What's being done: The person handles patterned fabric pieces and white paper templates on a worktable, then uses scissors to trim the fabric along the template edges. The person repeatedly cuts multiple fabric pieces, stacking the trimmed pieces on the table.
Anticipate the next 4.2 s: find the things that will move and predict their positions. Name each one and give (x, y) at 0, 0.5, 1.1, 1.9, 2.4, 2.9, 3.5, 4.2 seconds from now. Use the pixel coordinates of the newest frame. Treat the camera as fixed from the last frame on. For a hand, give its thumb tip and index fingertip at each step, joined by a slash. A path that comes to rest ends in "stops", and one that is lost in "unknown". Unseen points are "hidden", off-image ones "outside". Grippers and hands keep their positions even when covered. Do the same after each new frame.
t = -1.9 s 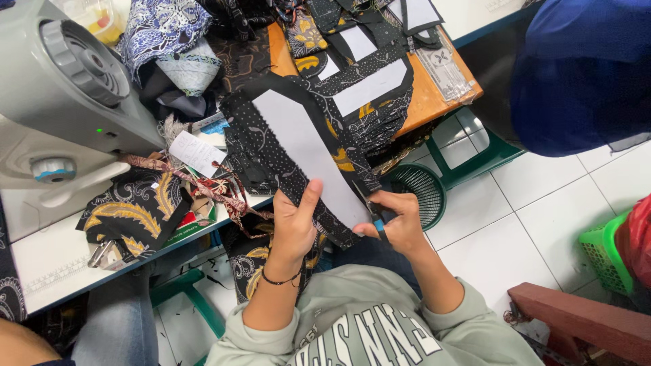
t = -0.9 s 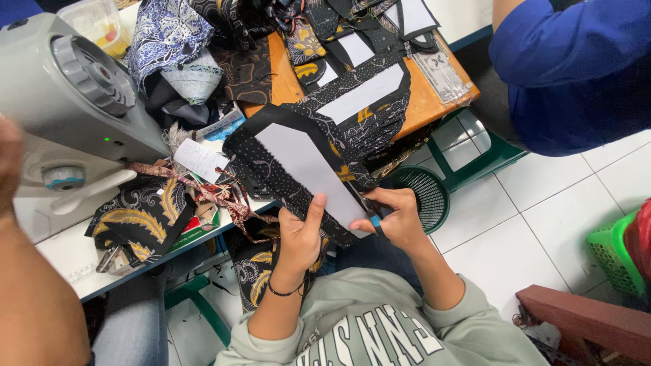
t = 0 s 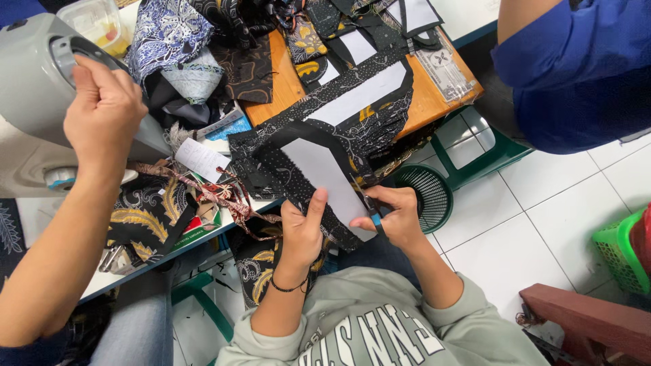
black batik collar piece with white template: (320, 181) (325, 189) (335, 198) (339, 204) (335, 210) (336, 218) stops
left hand: (321, 193)/(330, 197) (316, 195)/(321, 186) (325, 193)/(333, 193) (328, 195)/(337, 198) (319, 192)/(331, 190) (325, 197)/(338, 194) (325, 201)/(337, 196) (328, 204)/(337, 200)
right hand: (349, 225)/(360, 197) (347, 228)/(358, 200) (349, 224)/(359, 199) (350, 223)/(357, 196) (356, 230)/(362, 206) stops

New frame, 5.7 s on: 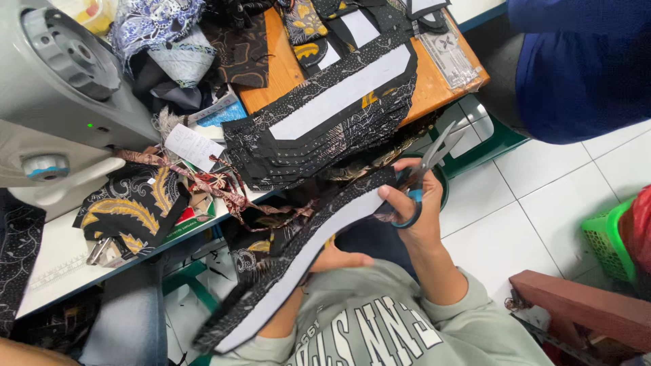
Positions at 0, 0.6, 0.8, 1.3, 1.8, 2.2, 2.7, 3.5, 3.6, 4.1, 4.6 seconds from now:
blue-handled scissors: (420, 173) (371, 214) (372, 212) (371, 209) (373, 210) (372, 207) (375, 203) (418, 184) (428, 182) (354, 189) (396, 161)
black batik collar piece with white template: (303, 254) (279, 207) (286, 207) (291, 211) (292, 211) (293, 213) (297, 214) (310, 215) (331, 202) (214, 121) (214, 110)
black batik collar piece with white template: (341, 94) (341, 94) (341, 94) (341, 94) (341, 94) (341, 94) (341, 94) (341, 94) (341, 94) (341, 94) (328, 77)
left hand: (346, 215)/(342, 159) (297, 188)/(312, 160) (301, 189)/(319, 168) (306, 193)/(324, 173) (307, 195)/(321, 170) (307, 195)/(321, 170) (313, 197)/(328, 168) (338, 206)/(349, 172) (310, 191)/(316, 160) (208, 62)/(192, 47) (298, 103)/(289, 77)
right hand: (382, 190)/(397, 167) (354, 240)/(353, 212) (353, 236)/(351, 208) (354, 229)/(355, 208) (354, 229)/(358, 211) (351, 225)/(362, 211) (353, 222)/(362, 205) (380, 203)/(390, 179) (388, 199)/(401, 177) (331, 210)/(332, 186) (370, 173)/(377, 154)

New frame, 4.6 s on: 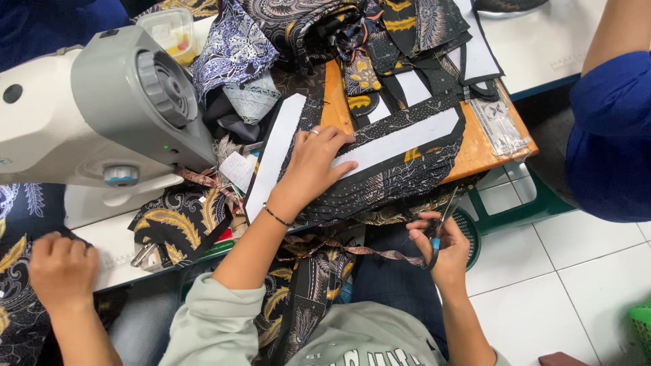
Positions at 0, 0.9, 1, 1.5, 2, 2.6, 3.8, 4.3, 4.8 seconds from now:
blue-handled scissors: (439, 226) (461, 225) (474, 224) (547, 235) (463, 225) (417, 231) (470, 305) (487, 305) (459, 261)
black batik collar piece with white template: (278, 153) (278, 153) (278, 153) (278, 153) (278, 153) (289, 131) (417, 327) stops
black batik collar piece with white template: (387, 144) (387, 181) (387, 191) (411, 233) (334, 199) (263, 189) (413, 248) (415, 226) (372, 210)
left hand: (352, 160)/(349, 137) (371, 199)/(356, 180) (380, 220)/(374, 191) (426, 291)/(425, 252) (308, 218)/(323, 195) (272, 172)/(256, 181) (392, 265)/(386, 261) (405, 246)/(415, 242) (352, 227)/(360, 206)
right hand: (411, 233)/(421, 215) (415, 231)/(439, 207) (425, 230)/(446, 207) (496, 251)/(519, 226) (425, 241)/(442, 217) (394, 247)/(401, 223) (454, 312)/(452, 291) (454, 311)/(463, 281) (418, 260)/(431, 247)

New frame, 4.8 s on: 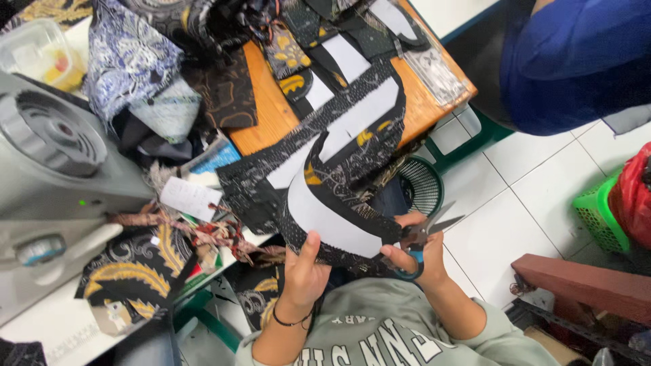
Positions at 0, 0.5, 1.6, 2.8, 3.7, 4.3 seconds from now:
blue-handled scissors: (421, 234) (415, 198) (573, 337) (426, 270) (426, 268) (432, 267)
black batik collar piece with white template: (328, 219) (278, 190) (443, 283) (363, 241) stops
left hand: (314, 236)/(315, 209) (293, 216)/(302, 207) (435, 297)/(466, 288) (368, 254)/(392, 238) (368, 251)/(399, 239) (378, 253)/(406, 244)
right hand: (386, 245)/(394, 227) (374, 208)/(388, 192) (539, 357)/(538, 308) (409, 292)/(408, 264) (407, 282)/(411, 262) (412, 281)/(415, 260)

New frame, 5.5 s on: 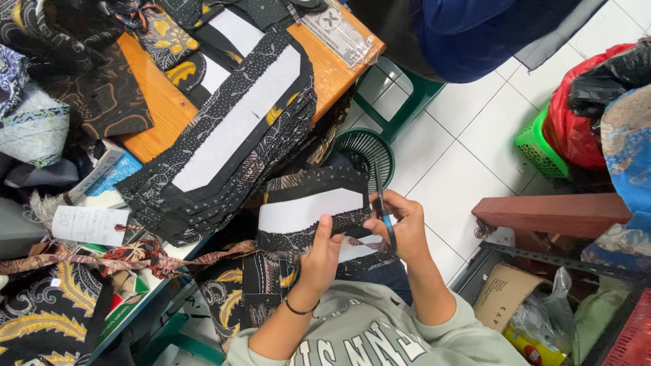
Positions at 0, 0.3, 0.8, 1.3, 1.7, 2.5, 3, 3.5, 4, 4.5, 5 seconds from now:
blue-handled scissors: (382, 207) (386, 228) (380, 227) (378, 225) (377, 222) (376, 220) (411, 200) (438, 211) (378, 224) stops
black batik collar piece with white template: (309, 211) (309, 194) (305, 197) (304, 197) (302, 201) (307, 203) (309, 201) (366, 176) (326, 169) stops
left hand: (323, 219)/(342, 210) (317, 207)/(331, 197) (313, 211)/(331, 204) (312, 212)/(331, 205) (316, 214)/(330, 202) (325, 222)/(337, 214) (327, 214)/(341, 203) (372, 202)/(376, 192) (332, 187)/(339, 173) (338, 192)/(349, 185) (339, 193)/(349, 185)
right hand: (362, 227)/(367, 205) (376, 256)/(371, 227) (365, 252)/(363, 224) (361, 245)/(365, 223) (359, 243)/(364, 221) (357, 240)/(365, 216) (385, 219)/(384, 200) (390, 216)/(413, 199) (357, 245)/(365, 215) (357, 244)/(367, 220) (357, 240)/(367, 222)

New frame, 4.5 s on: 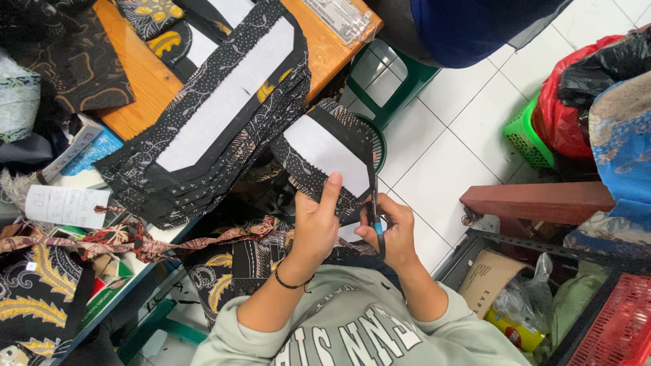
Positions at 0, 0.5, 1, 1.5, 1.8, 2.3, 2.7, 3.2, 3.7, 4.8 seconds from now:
blue-handled scissors: (375, 211) (376, 211) (376, 210) (378, 207) (377, 204) (379, 200) (384, 196) (378, 210) stops
left hand: (334, 177)/(345, 171) (335, 179)/(345, 171) (336, 181)/(345, 171) (339, 182)/(346, 174) (340, 184)/(345, 173) (343, 186)/(349, 176) (344, 187)/(353, 182) (331, 179)/(337, 163) (336, 183)/(344, 171) (332, 166)/(334, 146)
right hand: (352, 231)/(363, 207) (352, 227)/(363, 209) (354, 226)/(366, 209) (353, 221)/(366, 205) (353, 218)/(364, 199) (354, 210)/(364, 191) (359, 203)/(367, 191) (364, 234)/(366, 213) (360, 228)/(367, 205) (361, 228)/(368, 209)

